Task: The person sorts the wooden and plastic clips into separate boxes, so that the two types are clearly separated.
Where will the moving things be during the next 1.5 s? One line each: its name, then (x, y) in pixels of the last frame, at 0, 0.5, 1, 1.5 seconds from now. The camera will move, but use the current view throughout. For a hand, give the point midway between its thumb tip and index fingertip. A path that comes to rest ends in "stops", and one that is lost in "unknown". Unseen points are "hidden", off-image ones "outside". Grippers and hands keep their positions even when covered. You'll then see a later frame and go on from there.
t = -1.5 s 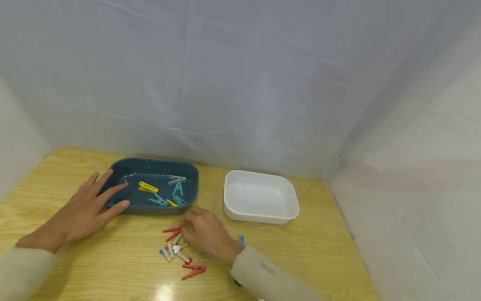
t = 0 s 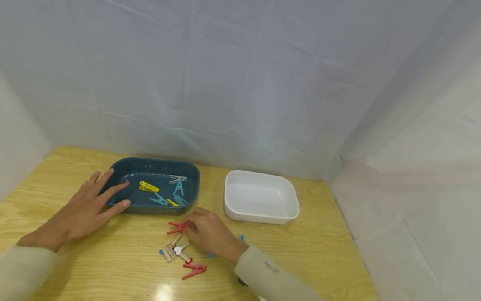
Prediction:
red plastic clip: (178, 227) (177, 222) (175, 214) (173, 200)
right hand: (181, 224) (180, 219) (178, 212) (176, 199)

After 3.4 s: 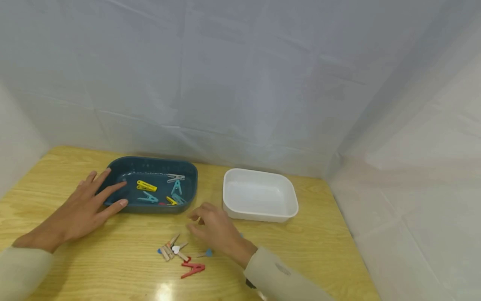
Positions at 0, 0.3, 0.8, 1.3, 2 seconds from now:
red plastic clip: (193, 269) (193, 269) (193, 269) (195, 270) (193, 258)
right hand: (184, 220) (185, 231) (188, 253) (190, 265) (189, 255)

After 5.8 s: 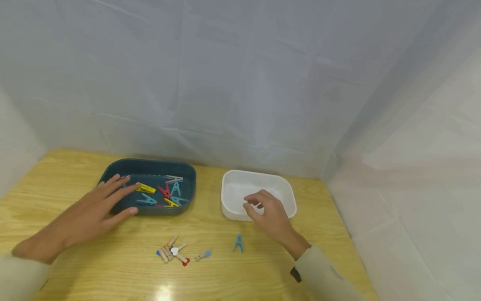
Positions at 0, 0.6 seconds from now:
left hand: (135, 197) (154, 213)
right hand: (238, 201) (257, 199)

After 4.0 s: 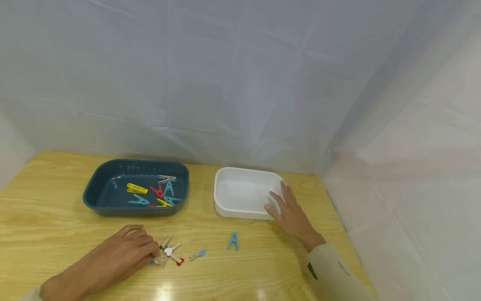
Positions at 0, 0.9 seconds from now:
wooden clip with dark blue heart: (154, 261) (194, 216)
left hand: (156, 255) (189, 212)

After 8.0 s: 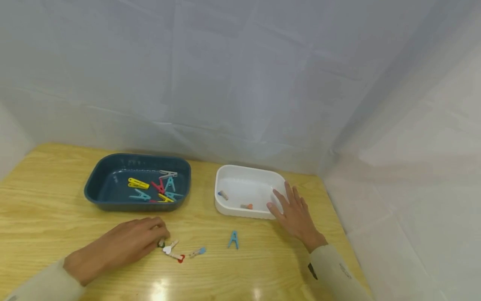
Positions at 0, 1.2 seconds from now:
wooden clip with black heart: (162, 242) (181, 230)
left hand: (163, 238) (175, 227)

